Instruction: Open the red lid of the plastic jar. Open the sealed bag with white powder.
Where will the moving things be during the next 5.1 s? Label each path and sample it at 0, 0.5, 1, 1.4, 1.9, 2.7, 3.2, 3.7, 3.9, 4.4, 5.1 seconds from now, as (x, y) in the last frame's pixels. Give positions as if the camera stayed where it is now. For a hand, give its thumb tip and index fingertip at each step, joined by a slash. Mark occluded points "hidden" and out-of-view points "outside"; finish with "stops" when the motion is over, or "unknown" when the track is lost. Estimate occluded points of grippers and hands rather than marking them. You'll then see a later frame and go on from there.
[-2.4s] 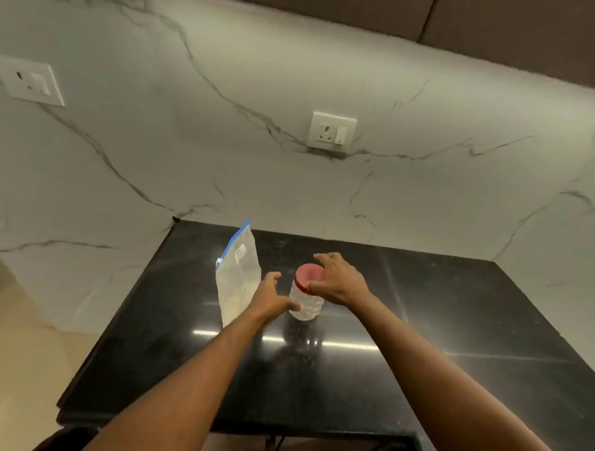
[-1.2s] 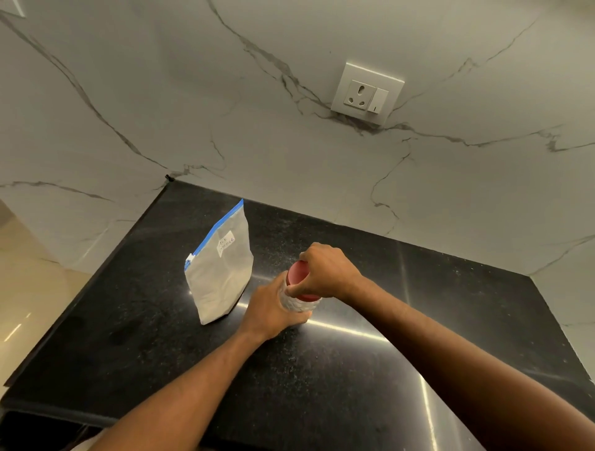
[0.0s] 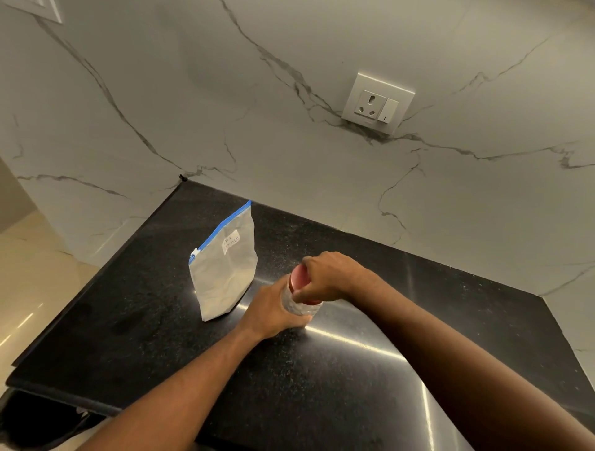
red jar lid: (305, 280) (304, 281) (358, 296) (342, 326) stops
left hand: (314, 319)/(303, 280) (314, 318)/(303, 280) (316, 321)/(303, 277) (318, 319)/(302, 278) (286, 280)/(273, 255) (191, 268)/(181, 258) (188, 269)/(180, 260) (213, 223)/(214, 234) (219, 229)/(223, 235) (218, 238)/(222, 243) (250, 212)/(231, 232)
right hand: (293, 296)/(303, 272) (297, 303)/(294, 265) (339, 308)/(367, 294) (328, 340)/(344, 343) (308, 286)/(317, 279) (207, 248)/(194, 242) (258, 217)/(247, 212) (224, 220)/(226, 231) (225, 227)/(225, 231) (228, 235)/(224, 240) (245, 242)/(241, 253)

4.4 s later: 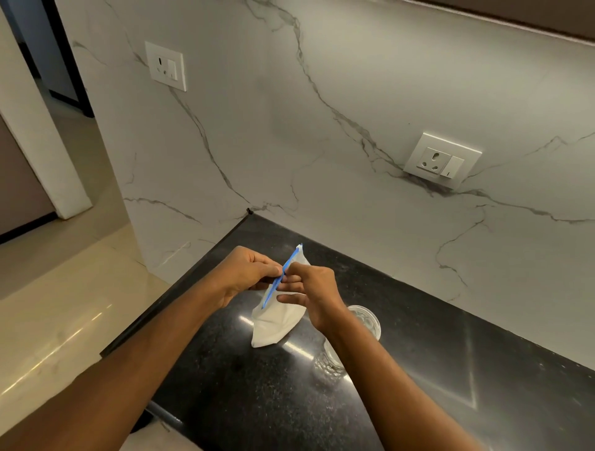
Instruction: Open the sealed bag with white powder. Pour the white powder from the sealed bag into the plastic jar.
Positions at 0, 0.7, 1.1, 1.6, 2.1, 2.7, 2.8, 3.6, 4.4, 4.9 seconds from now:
translucent bag with blue zipper: (280, 301) (283, 304) (285, 290) (373, 232) (441, 309) (435, 330) (436, 328) (426, 318) (424, 316) (424, 312)
left hand: (278, 270)/(282, 275) (311, 250)/(292, 266) (315, 244)/(304, 255) (429, 178)/(411, 188) (455, 250)/(453, 259) (389, 289)/(397, 281) (383, 287)/(390, 278) (368, 283)/(373, 276) stops
right hand: (288, 268)/(283, 273) (303, 277)/(298, 287) (322, 275)/(316, 275) (415, 274)/(400, 279) (524, 355)/(505, 345) (514, 362)/(529, 345) (513, 357)/(533, 338) (498, 329)/(516, 317) (488, 317)/(497, 303) (489, 314)/(498, 300)

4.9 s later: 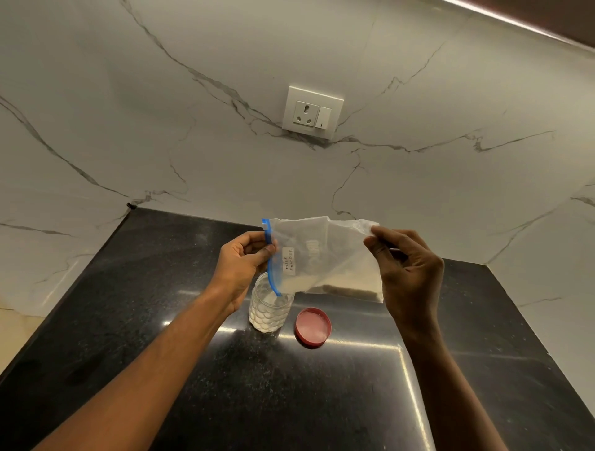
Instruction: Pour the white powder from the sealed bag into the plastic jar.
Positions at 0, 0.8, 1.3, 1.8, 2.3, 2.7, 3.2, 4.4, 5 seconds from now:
left hand: (273, 249)/(272, 237) (272, 250)/(272, 237) (272, 249)/(273, 236) (274, 249)/(266, 234) (346, 232)/(350, 234) (343, 240)/(351, 240) (272, 234)/(258, 218) (272, 268)/(275, 261) (275, 269)/(278, 262)
right hand: (369, 242)/(373, 228) (370, 243)/(378, 230) (367, 243)/(374, 228) (369, 241)/(375, 229) (370, 249)/(376, 235) (349, 279)/(358, 257) (358, 276)/(358, 276) (357, 270)/(357, 276) (356, 270)/(357, 275)

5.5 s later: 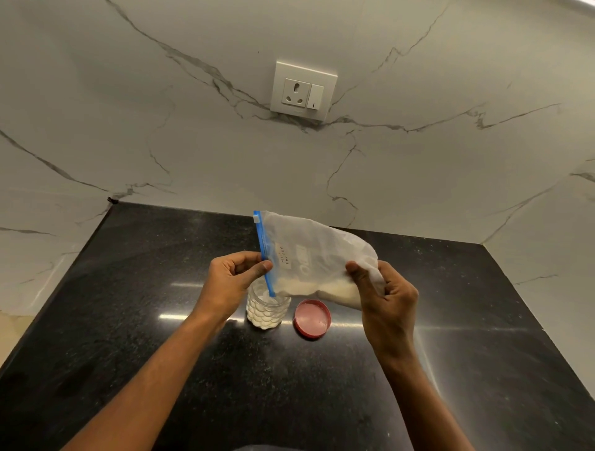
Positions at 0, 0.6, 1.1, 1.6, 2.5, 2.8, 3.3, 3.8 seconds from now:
right hand: (356, 268)/(355, 267) (358, 263)/(358, 271) (359, 257)/(360, 270) (358, 255)/(358, 264) (356, 251)/(356, 264) (355, 251)/(355, 263) (354, 250)/(354, 258) (353, 249)/(355, 253)

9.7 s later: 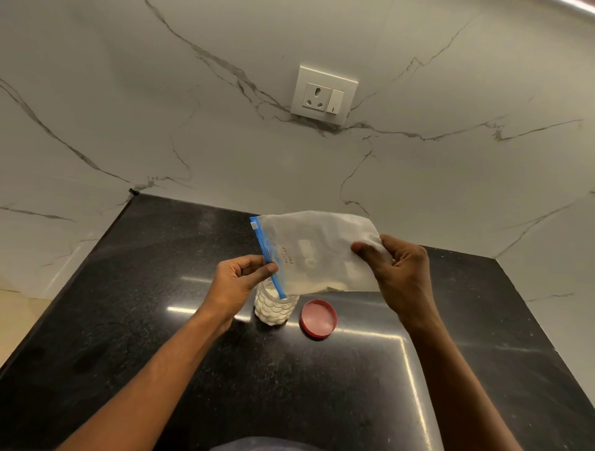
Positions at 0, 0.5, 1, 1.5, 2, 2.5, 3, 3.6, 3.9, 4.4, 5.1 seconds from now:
translucent bag with blue zipper: (320, 252) (318, 255) (315, 257) (307, 254) (303, 248) (299, 252) (303, 251) (310, 252) (308, 254) (318, 248) (346, 247)
left hand: (273, 268)/(275, 259) (272, 269)/(274, 260) (271, 272)/(272, 263) (267, 272)/(268, 266) (265, 273)/(267, 271) (264, 275)/(266, 273) (272, 272)/(273, 266) (283, 270)/(284, 263) (279, 273)/(281, 264) (275, 265)/(276, 259) (320, 199)/(323, 200)
right hand: (357, 245)/(359, 254) (354, 249)/(356, 250) (352, 250)/(353, 245) (338, 243)/(344, 235) (347, 254)/(351, 265) (342, 254)/(347, 254) (338, 230)/(326, 217) (346, 236)/(343, 223) (350, 234)/(347, 219) (357, 227)/(354, 217) (381, 290)/(381, 271)

